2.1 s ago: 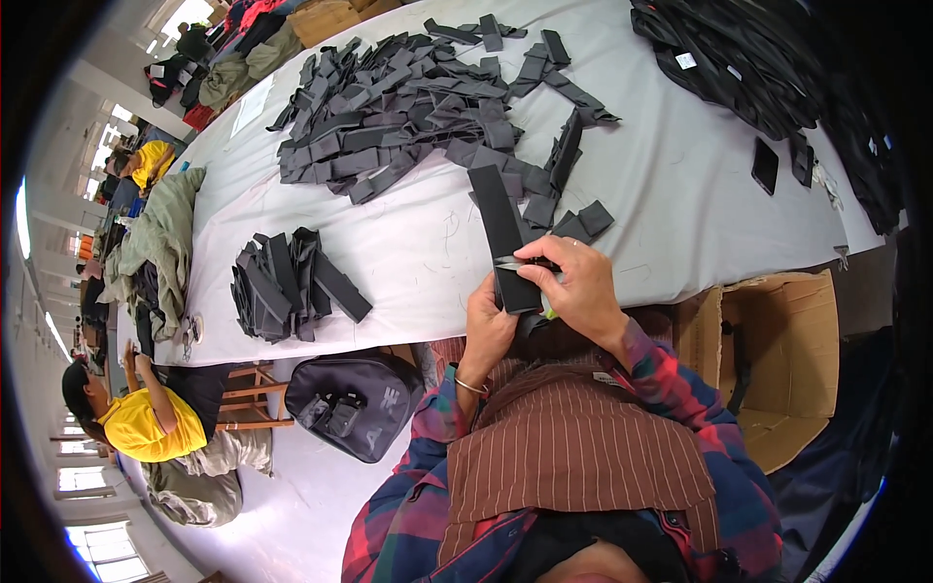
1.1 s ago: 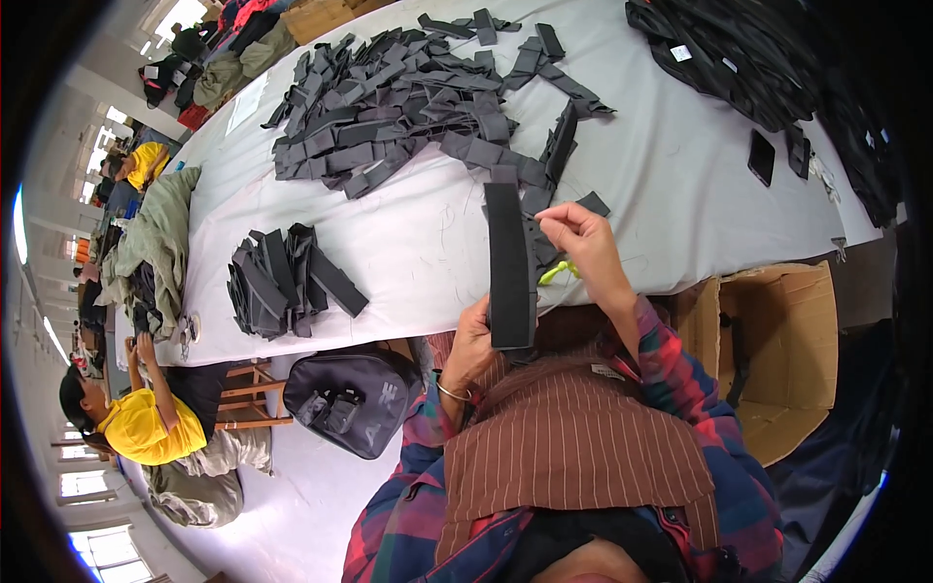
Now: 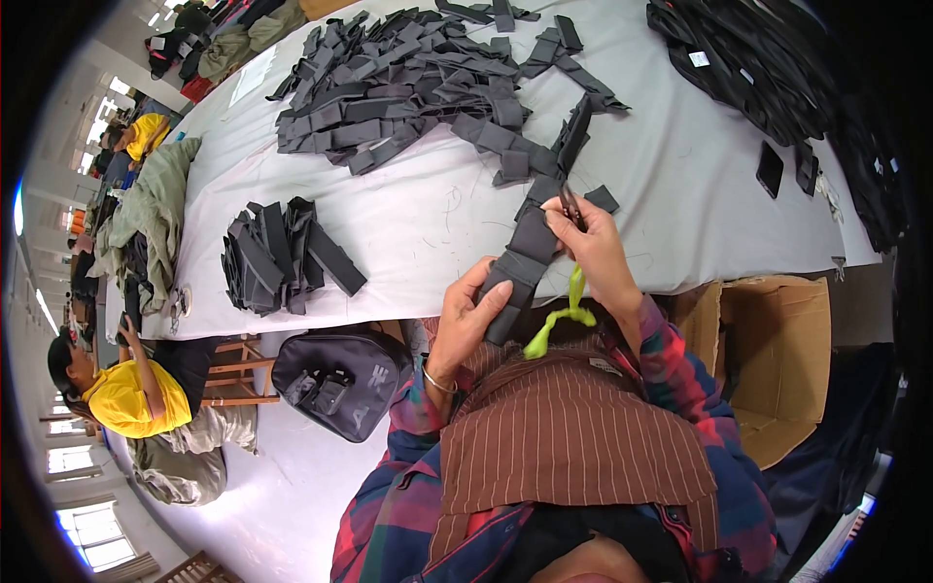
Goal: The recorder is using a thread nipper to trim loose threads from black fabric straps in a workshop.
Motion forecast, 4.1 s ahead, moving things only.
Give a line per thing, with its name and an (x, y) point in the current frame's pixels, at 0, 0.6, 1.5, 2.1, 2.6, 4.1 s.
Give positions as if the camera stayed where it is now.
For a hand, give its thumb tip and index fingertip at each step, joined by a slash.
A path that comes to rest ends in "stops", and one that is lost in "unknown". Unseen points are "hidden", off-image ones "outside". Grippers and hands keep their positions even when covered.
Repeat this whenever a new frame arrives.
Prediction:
thread nipper with yellow-green ribbon: (571, 208) (545, 265) (562, 247) (563, 267) (547, 273) hidden
black fabric strap: (525, 259) (507, 272) (510, 277) (510, 256) (471, 230) (487, 235)
left hand: (510, 287)/(520, 276) (496, 272)/(498, 268) (503, 283)/(500, 279) (501, 279)/(488, 276) (464, 279)/(455, 278) (486, 287)/(475, 292)
right hand: (548, 213)/(545, 215) (544, 272)/(543, 256) (550, 253)/(549, 223) (547, 265)/(555, 254) (528, 281)/(527, 263) unknown

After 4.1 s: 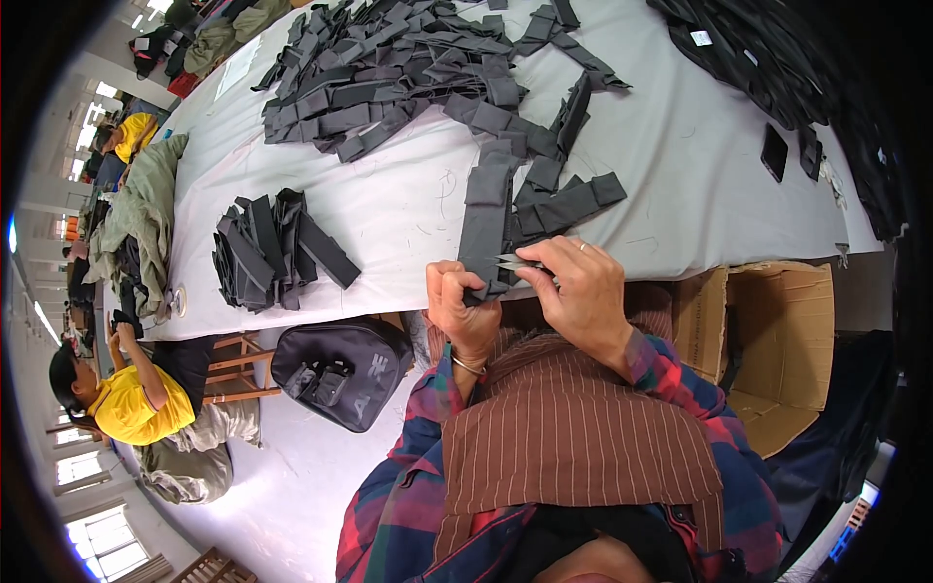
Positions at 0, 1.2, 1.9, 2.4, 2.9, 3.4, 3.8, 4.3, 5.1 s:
thread nipper with yellow-green ribbon: hidden (517, 260) (517, 257) (521, 241) (545, 259) (544, 281) (557, 263) (550, 286) (548, 292)
black fabric strap: (485, 222) (495, 219) (508, 219) (504, 221) (514, 237) (506, 243) (513, 240) (511, 236) (509, 234)
left hand: (485, 277)/(474, 283) (490, 278)/(478, 286) (499, 289)/(489, 288) (482, 264)/(468, 267) (488, 266)/(496, 252) (492, 277)/(500, 244) (518, 268)/(519, 250) (515, 260)/(513, 243) (517, 254)/(516, 239)

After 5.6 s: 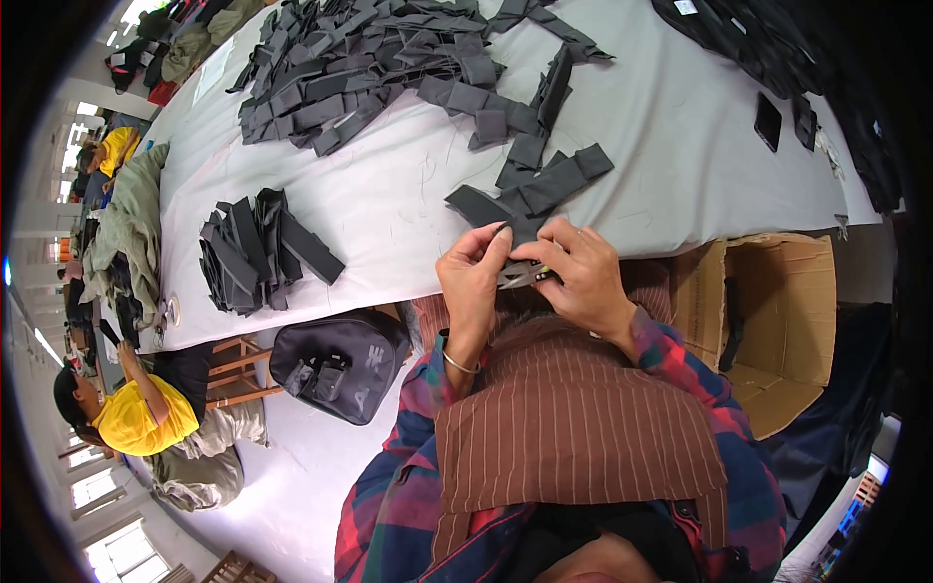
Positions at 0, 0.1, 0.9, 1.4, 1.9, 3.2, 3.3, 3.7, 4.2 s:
thread nipper with yellow-green ribbon: (531, 273) (541, 267) (565, 206) (532, 213) (573, 205) (546, 223) (546, 224) (565, 219) (552, 224)
black fabric strap: (494, 217) (503, 222) (522, 259) (517, 283) (498, 286) (503, 297) (503, 298) (493, 285) (515, 285)
left hand: (503, 229)/(505, 223) (504, 227)/(509, 225) (517, 230)/(518, 214) (518, 231)/(519, 225) (486, 224)/(504, 219) (497, 234)/(513, 230) (497, 235)/(513, 231) (477, 224)/(494, 213) (488, 232)/(488, 209)
right hand: (534, 270)/(529, 253) (541, 257)/(531, 244) (543, 215)/(547, 194) (538, 217)/(537, 199) (553, 214)/(559, 195) (548, 226)/(545, 211) (547, 226)/(544, 211) (541, 227)/(547, 212) (527, 228)/(525, 234)

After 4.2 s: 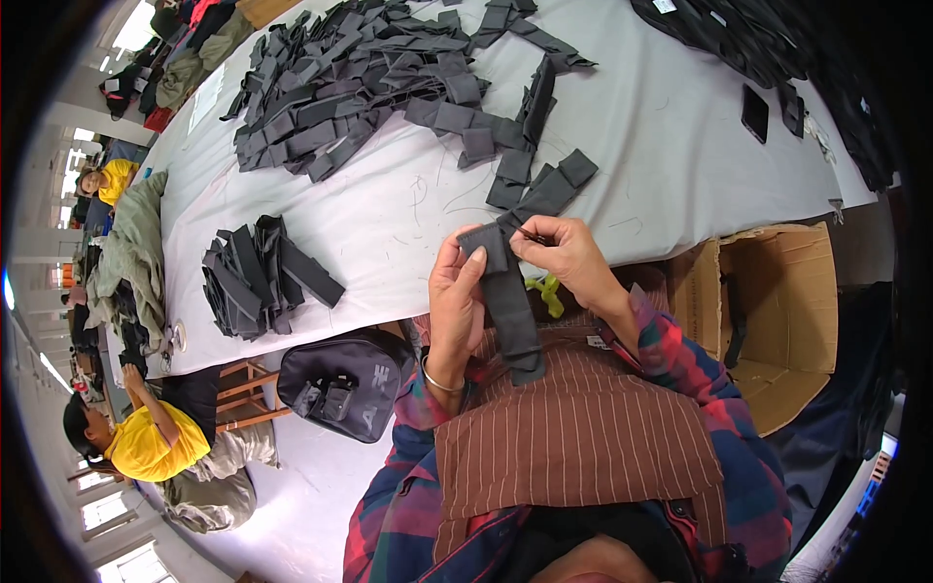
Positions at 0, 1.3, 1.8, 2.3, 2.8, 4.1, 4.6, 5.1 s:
thread nipper with yellow-green ribbon: (539, 238) (532, 288) (521, 305) (531, 255) (734, 363) (516, 271) (519, 267) (546, 241)
black fabric strap: (507, 300) (512, 326) (514, 341) (480, 298) (471, 270) (459, 230) (458, 239) (424, 227)
left hand: (477, 250)/(476, 227) (460, 289)/(472, 296) (482, 322)/(479, 314) (478, 318)/(456, 279) (469, 296)/(446, 275) (472, 281)/(457, 234) (444, 240)/(442, 228) (454, 246)/(434, 218)
right hand: (515, 244)/(514, 249) (512, 291)/(511, 284) (499, 316)/(504, 314) (503, 268)/(508, 266) (765, 376)/(692, 455) (504, 275)/(507, 264) (522, 273)/(524, 264) (542, 248)/(539, 225)

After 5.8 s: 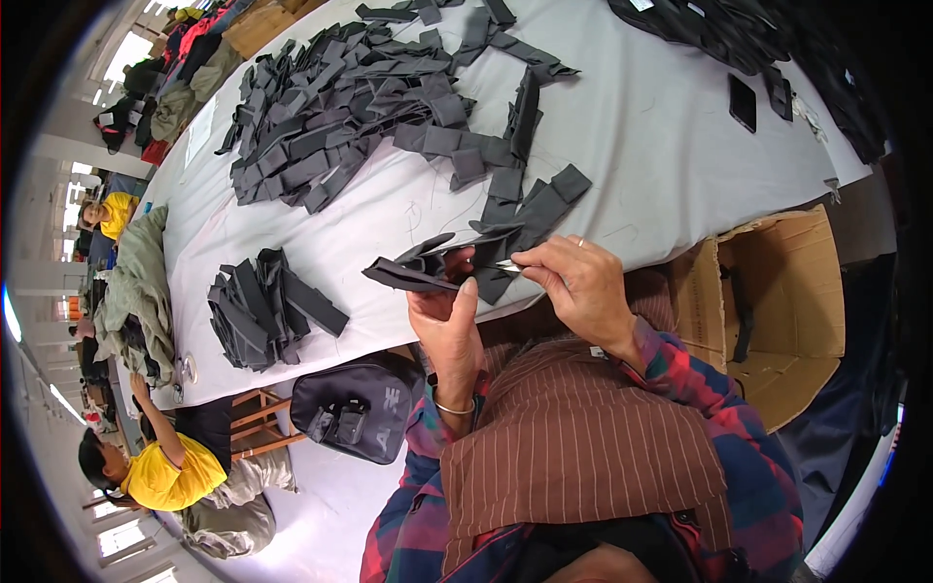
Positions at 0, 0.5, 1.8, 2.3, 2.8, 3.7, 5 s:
thread nipper with yellow-green ribbon: (515, 267) (496, 269) (501, 252) (506, 233) (516, 296) (511, 277) (527, 227)
black fabric strap: (420, 268) (433, 274) (482, 283) (489, 303) (481, 321) (482, 325) (505, 292)
left hand: (471, 282)/(434, 246) (483, 291)/(439, 254) (487, 283)/(445, 243) (485, 286)/(469, 249) (459, 297)/(476, 288) (485, 296)/(483, 297) (510, 320)/(488, 256)
right hand: (529, 270)/(527, 259) (506, 275)/(501, 260) (508, 258)/(499, 243) (514, 234)/(508, 224) (518, 296)/(514, 286) (509, 284)/(491, 266) (503, 237)/(512, 238)

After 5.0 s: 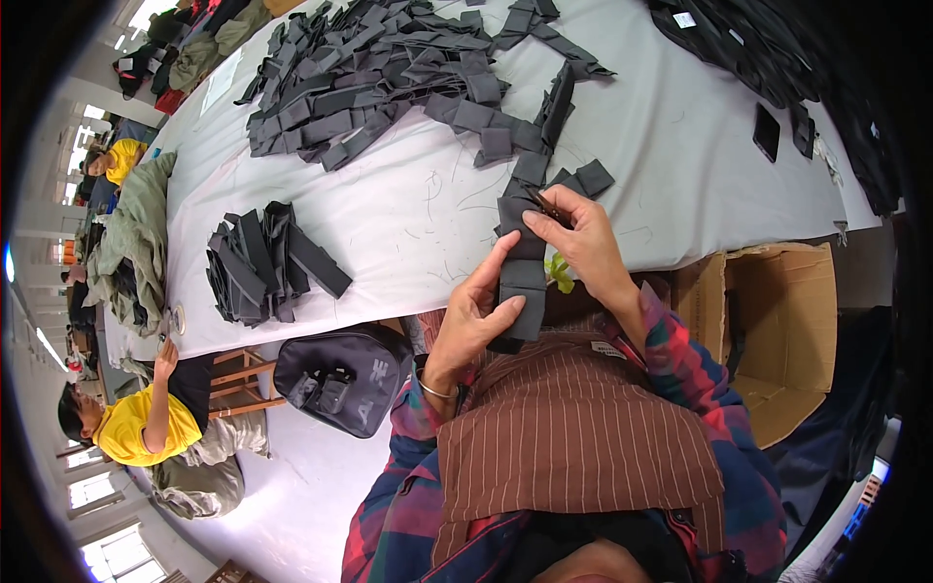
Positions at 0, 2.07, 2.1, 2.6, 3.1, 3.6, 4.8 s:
thread nipper with yellow-green ribbon: (551, 210) (524, 266) (527, 259) (549, 275) (540, 278) (542, 242) (535, 275)
black fabric strap: (520, 271) (508, 261) (509, 264) (509, 284) (505, 276) (507, 288) (456, 229)
left hand: (521, 300)/(507, 235) (511, 287)/(492, 223) (512, 289)/(493, 227) (498, 272)/(502, 246) (486, 258)/(500, 260) (496, 273)/(494, 265) (493, 273)/(470, 277)
right hand: (527, 216)/(534, 219) (531, 267)/(529, 252) (531, 263)/(531, 246) (537, 272)/(525, 263) (540, 276)/(525, 264) (544, 245)/(534, 224) (533, 282)/(535, 268)

